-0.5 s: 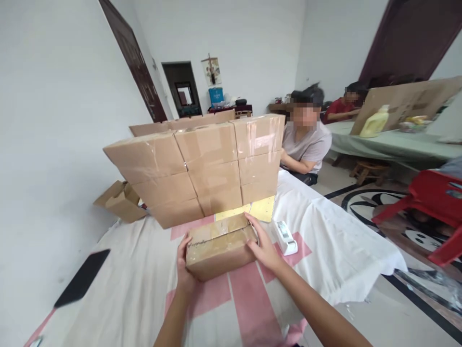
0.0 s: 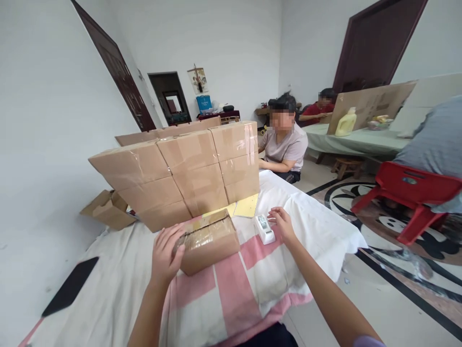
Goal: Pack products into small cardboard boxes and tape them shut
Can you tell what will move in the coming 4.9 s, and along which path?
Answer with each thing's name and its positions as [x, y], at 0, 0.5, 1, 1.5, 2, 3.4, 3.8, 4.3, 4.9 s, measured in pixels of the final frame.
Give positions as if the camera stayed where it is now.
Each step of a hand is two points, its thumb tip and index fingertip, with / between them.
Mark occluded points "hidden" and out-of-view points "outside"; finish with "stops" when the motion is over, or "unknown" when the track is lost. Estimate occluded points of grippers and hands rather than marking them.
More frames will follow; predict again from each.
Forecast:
left hand: [184, 245]/[187, 232] [266, 247]/[268, 231] [269, 239]/[267, 232] [266, 226]/[262, 231] [265, 223]/[264, 227] [275, 240]/[274, 242] [275, 243]/[275, 244] [275, 244]/[274, 246] [279, 238]/[273, 247]
right hand: [273, 211]/[273, 212] [269, 215]/[264, 214] [266, 216]/[261, 214] [266, 215]/[260, 215] [267, 214]/[260, 216] [269, 213]/[260, 215] [261, 221]/[258, 216] [265, 218]/[260, 217] [267, 214]/[260, 217]

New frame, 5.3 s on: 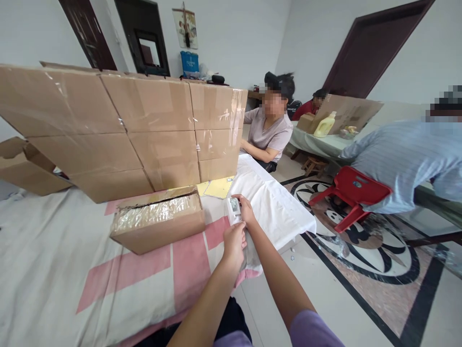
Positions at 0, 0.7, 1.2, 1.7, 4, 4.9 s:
left hand: [248, 222]/[241, 229] [245, 225]/[242, 230] [245, 224]/[240, 230] [241, 230]/[240, 234] [250, 231]/[243, 235] unknown

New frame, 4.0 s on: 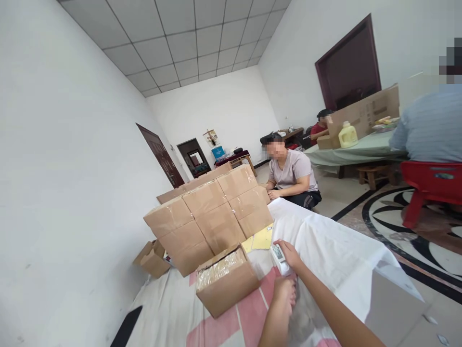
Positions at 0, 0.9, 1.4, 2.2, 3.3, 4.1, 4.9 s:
small cardboard box with shiny old tape: [226, 280] [226, 280] [226, 280] [226, 280] [221, 272] stops
strip of clear tape: hidden hidden [238, 294] [233, 288] [213, 255] [212, 255] [219, 259]

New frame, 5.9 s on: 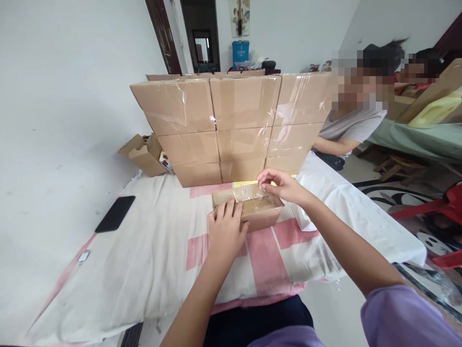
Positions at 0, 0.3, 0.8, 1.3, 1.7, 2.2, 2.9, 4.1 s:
strip of clear tape: [261, 191] [260, 193] [263, 196] [252, 195] [253, 194] [252, 194] [252, 195] hidden
left hand: [244, 220]/[241, 202] [244, 220]/[242, 203] [243, 220]/[242, 203] [249, 215]/[247, 200] [258, 215]/[264, 206] [256, 217]/[265, 207] [263, 220]/[268, 206] [257, 212]/[264, 203]
right hand: [260, 186]/[258, 182] [262, 192]/[255, 191] [262, 192]/[254, 188] [256, 195]/[248, 192] [257, 196]/[250, 192] [258, 191]/[257, 195] [257, 197]/[258, 199] [268, 185]/[263, 181]

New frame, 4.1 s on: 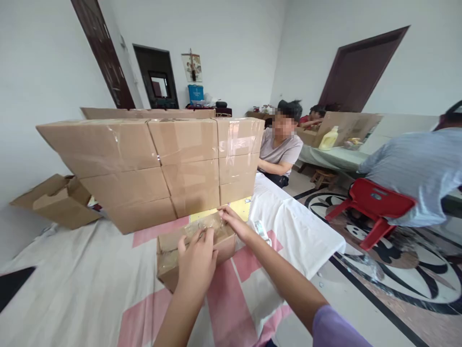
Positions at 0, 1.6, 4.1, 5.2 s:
small cardboard box with shiny old tape: [196, 251] [260, 180] [228, 186] [228, 186]
small cardboard box with ragged flaps: hidden hidden [200, 233] [195, 247]
white packet with brown squares: hidden hidden [156, 291] [166, 237]
left hand: [209, 247]/[215, 234] [165, 306]/[169, 296] [161, 231]/[168, 234] [154, 235]/[164, 240]
right hand: [218, 213]/[215, 210] [258, 191]/[270, 177] [170, 274]/[159, 274] [159, 220]/[181, 221]

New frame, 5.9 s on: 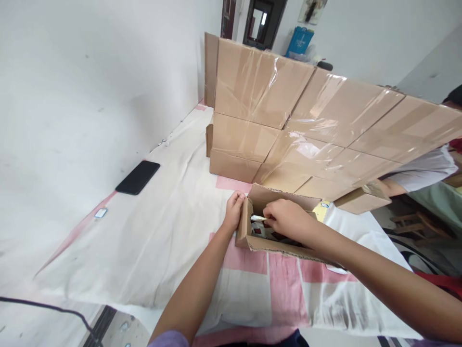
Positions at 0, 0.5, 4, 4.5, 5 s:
small cardboard box with ragged flaps: [282, 224] [287, 229] [289, 240] [302, 251] [284, 239]
white packet with brown squares: [266, 229] [265, 226] [290, 244] hidden hidden
left hand: [243, 195]/[243, 201] [264, 226]/[256, 229] unknown
right hand: [268, 220]/[271, 227] [268, 217]/[270, 225] [324, 254]/[316, 240] [329, 266]/[338, 239] [321, 249]/[318, 234]

